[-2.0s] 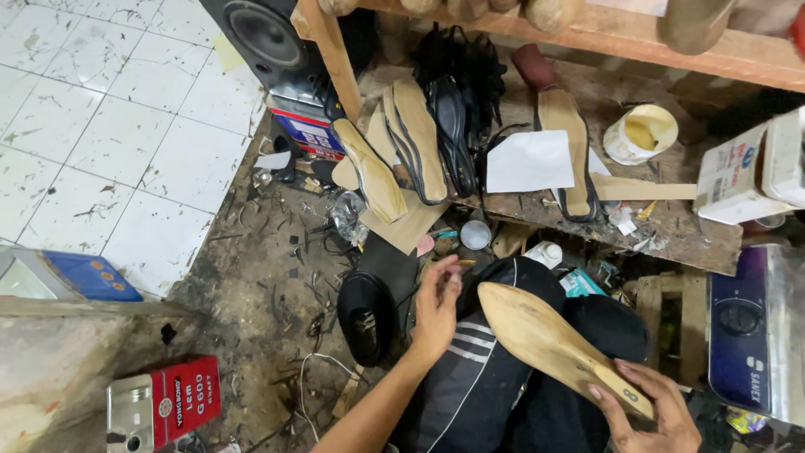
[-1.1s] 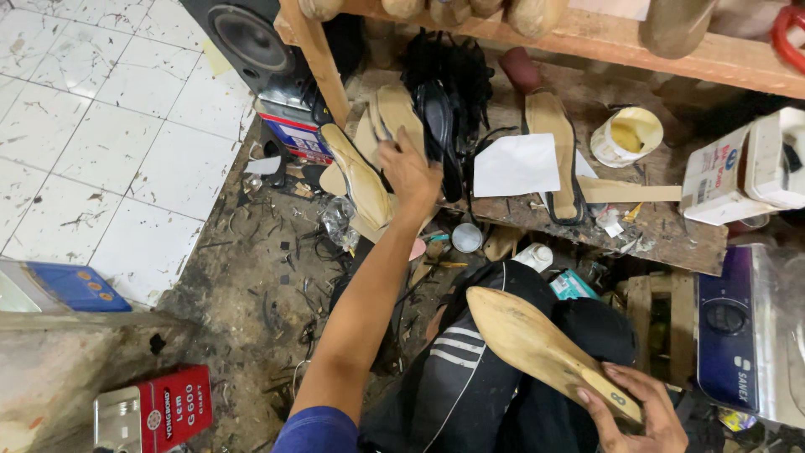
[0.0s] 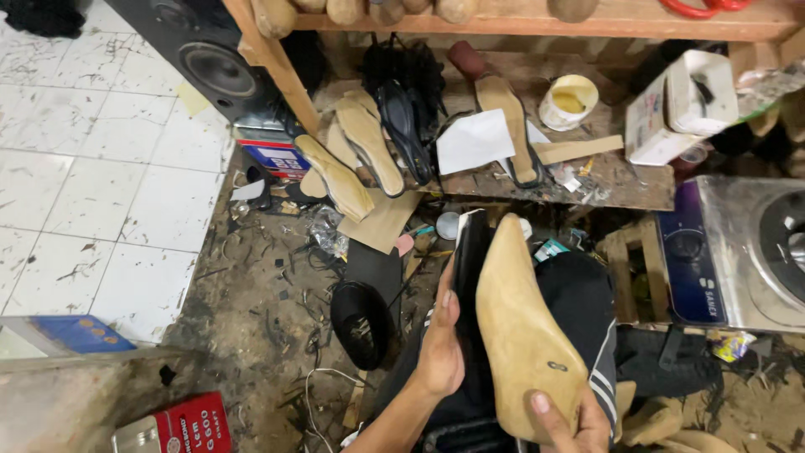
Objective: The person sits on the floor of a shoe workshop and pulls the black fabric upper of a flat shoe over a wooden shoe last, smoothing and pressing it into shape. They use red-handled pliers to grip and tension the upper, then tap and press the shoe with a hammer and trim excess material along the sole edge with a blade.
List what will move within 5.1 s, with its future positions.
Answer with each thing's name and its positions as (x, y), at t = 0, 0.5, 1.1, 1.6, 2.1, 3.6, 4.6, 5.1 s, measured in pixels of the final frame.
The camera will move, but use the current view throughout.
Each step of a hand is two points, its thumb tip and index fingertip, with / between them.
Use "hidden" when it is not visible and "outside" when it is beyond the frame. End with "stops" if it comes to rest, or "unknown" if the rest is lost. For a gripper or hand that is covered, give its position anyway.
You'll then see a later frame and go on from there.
wooden shoe last: (526, 333) (492, 299) (479, 279) (539, 282) (549, 274) (527, 303) (527, 303) (532, 299)
tan insole with black edging: (468, 296) hidden hidden (561, 287) (552, 288) (509, 205) (356, 140) (356, 140)
tan insole with black edging: (511, 126) (511, 126) (511, 126) (511, 126) (511, 126) (511, 126) (503, 122) (565, 104)
left hand: (449, 297)/(454, 255) (473, 263)/(494, 250) (464, 240)/(488, 229) (594, 332)/(628, 294) (501, 304)/(491, 246) (425, 276)/(402, 243) (414, 195)/(394, 166) (478, 309)/(475, 277)
right hand: (539, 399)/(551, 361) (576, 379)/(547, 326) (522, 388)/(528, 333) (610, 337)/(627, 300) (561, 319)/(585, 298) (622, 314)/(692, 304) (512, 179)/(532, 142) (552, 148)/(561, 134)

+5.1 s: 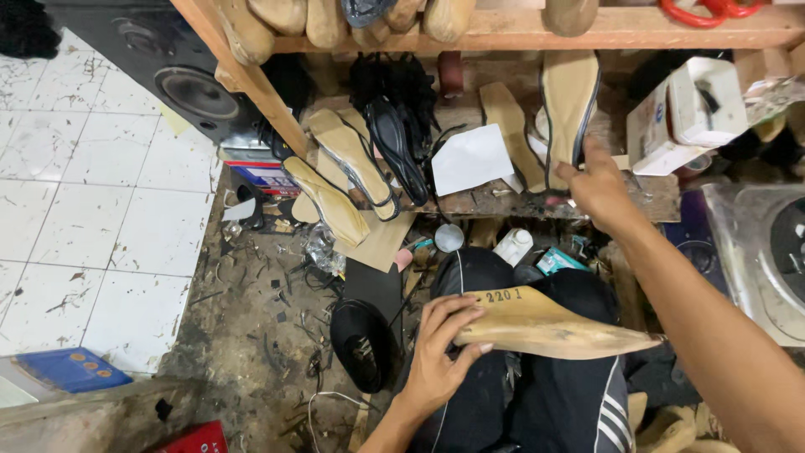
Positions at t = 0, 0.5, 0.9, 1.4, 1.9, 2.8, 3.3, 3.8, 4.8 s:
wooden shoe last: (543, 326) (565, 317) (550, 319) (546, 306) (540, 308) (570, 316) (561, 302) (550, 302) (548, 297)
tan insole with black edging: (567, 116) (785, 335) (614, 317) (582, 328) (570, 320) (581, 335) (570, 323) (549, 319) (567, 305)
left hand: (487, 346)/(481, 312) (507, 326)/(494, 269) (507, 331)/(495, 271) (496, 337)/(491, 276) (499, 342)/(497, 283) (496, 342)/(499, 293) (502, 333)/(502, 284) (492, 333)/(492, 286) (485, 325)/(488, 280)
right hand: (556, 165)/(565, 148) outside (605, 333)/(591, 292) (528, 349)/(525, 310) (524, 345)/(524, 299) (596, 377)/(635, 303) (595, 370)/(610, 296) (586, 365)/(572, 318) (604, 187)/(612, 184)

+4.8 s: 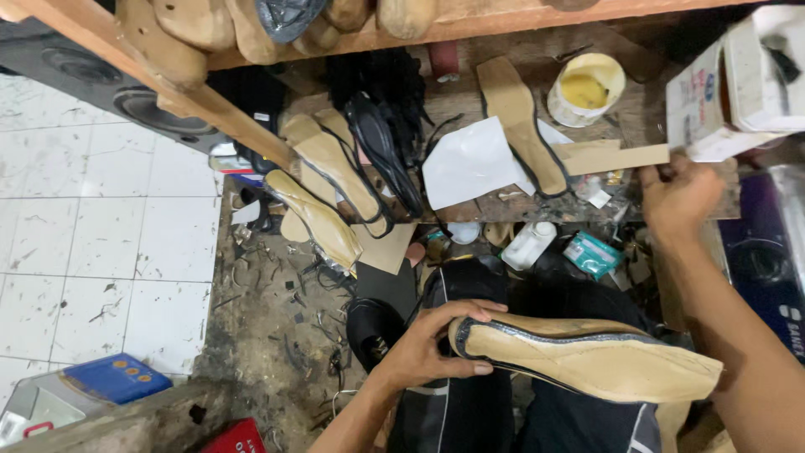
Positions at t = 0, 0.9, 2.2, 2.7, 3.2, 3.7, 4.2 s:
wooden shoe last: (566, 328) (575, 324) (578, 324) (569, 373) stops
tan insole with black edging: (585, 360) (594, 373) (581, 377) (477, 254) (351, 295) (415, 264) (463, 281)
tan insole with black edging: (521, 123) (521, 123) (521, 123) (521, 123) (514, 107) (560, 223) (492, 288)
left hand: (487, 372)/(489, 318) (498, 383)/(496, 318) (492, 395)/(486, 334) (422, 387)/(399, 332) (368, 373)/(368, 332) (422, 349)/(436, 301) (509, 360)/(525, 316)
right hand: (642, 170)/(654, 164) (541, 406)/(514, 382) outside (627, 248)/(629, 245) (541, 170)/(539, 164) (611, 338)/(611, 332) (560, 425)/(569, 424)

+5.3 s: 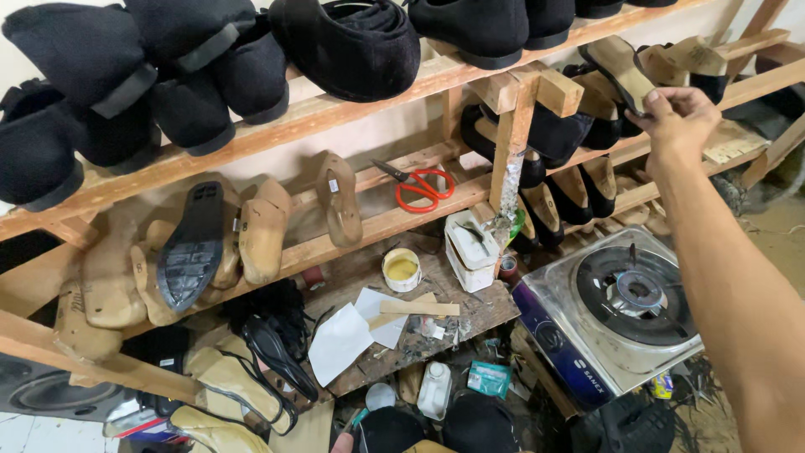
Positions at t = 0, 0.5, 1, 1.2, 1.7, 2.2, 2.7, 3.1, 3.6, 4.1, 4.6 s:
tan insole with black edging: (616, 78) (621, 94) (621, 94) (621, 94) (621, 94) (621, 94) (621, 94) hidden hidden hidden hidden
tan insole with black edging: (625, 73) (604, 85) (604, 85) (604, 85) (604, 85) (604, 85) (604, 85) hidden hidden hidden hidden
bunch of tan and black insoles: hidden hidden (579, 129) (581, 130) (590, 141) (610, 184) (568, 338) (476, 367) (342, 359) (386, 309) (380, 302)
right hand: (649, 86)/(658, 87) (595, 140)/(602, 140) (557, 137)/(560, 136) (571, 137)/(577, 132) (582, 151)/(591, 144) (646, 222)/(652, 224) (596, 437)/(617, 445) outside outside (433, 318)/(427, 311) (406, 325)/(400, 303)

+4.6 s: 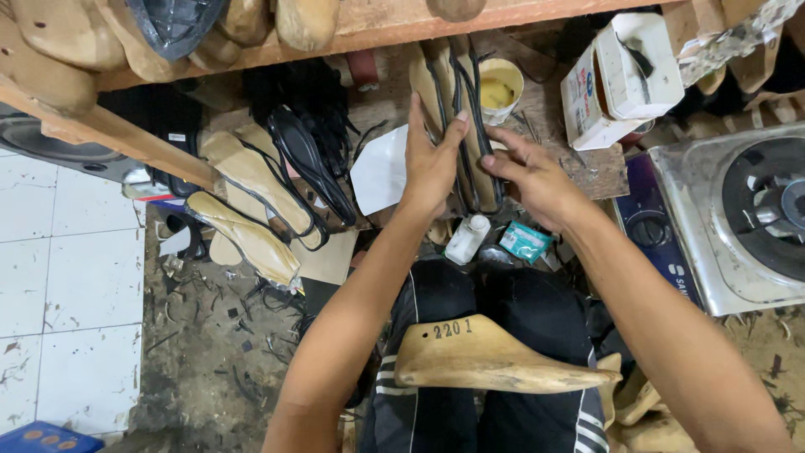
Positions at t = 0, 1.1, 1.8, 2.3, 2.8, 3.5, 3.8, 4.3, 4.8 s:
wooden shoe last: (493, 357) (615, 388) (486, 357) (439, 326) (433, 306) (516, 315) (512, 309) (501, 309) (500, 312)
bunch of tan and black insoles: (458, 123) (436, 131) stops
tan insole with black edging: hidden (381, 294) (419, 324) hidden hidden (521, 353) (519, 350) stops
left hand: (464, 116)/(421, 96) (371, 283)/(409, 263) (409, 388)/(464, 330) (390, 293)/(449, 282) (406, 305)/(431, 271) (549, 388)/(569, 325) (454, 369)/(421, 302) (458, 371)/(445, 310) (452, 373)/(441, 320)
right hand: (487, 163)/(481, 133) (562, 448)/(638, 393) outside/(522, 402) outside/(495, 384) (498, 437)/(506, 378) (550, 398)/(538, 369) (536, 393)/(507, 350) (521, 390)/(512, 354) (527, 383)/(531, 336)

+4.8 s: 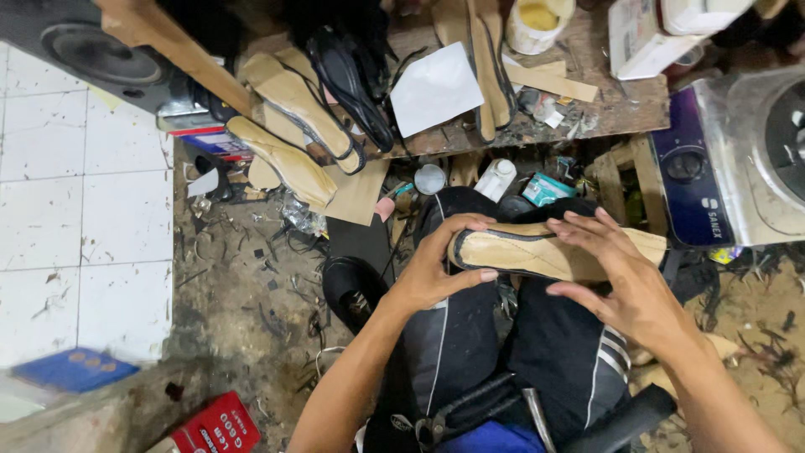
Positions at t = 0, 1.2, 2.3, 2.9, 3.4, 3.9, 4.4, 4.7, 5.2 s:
wooden shoe last: (535, 232) (552, 225) (545, 225) (538, 217) (543, 222) (546, 220) (545, 219) (548, 219) (560, 222)
tan insole with black edging: (553, 253) (554, 251) (546, 251) (545, 244) (549, 247) (552, 245) (550, 244) (555, 244) (567, 242)
long cardboard strip: (553, 84) (553, 84) (553, 84) (553, 84) (538, 74) (532, 50) (552, 45) stops
left hand: (491, 278)/(483, 228) (496, 277)/(488, 224) (479, 275)/(468, 227) (479, 272)/(466, 221) (484, 272)/(471, 221) (487, 272)/(474, 220) (485, 270)/(472, 220) (488, 268)/(477, 216) (489, 264)/(481, 213)
right hand: (563, 285)/(573, 237) (653, 248)/(652, 245) (593, 108)/(588, 102) (554, 56)/(553, 56) (543, 88)/(548, 68) (555, 50)/(552, 36) (557, 97)/(553, 90) (557, 80)/(559, 77) (491, 267)/(487, 250)

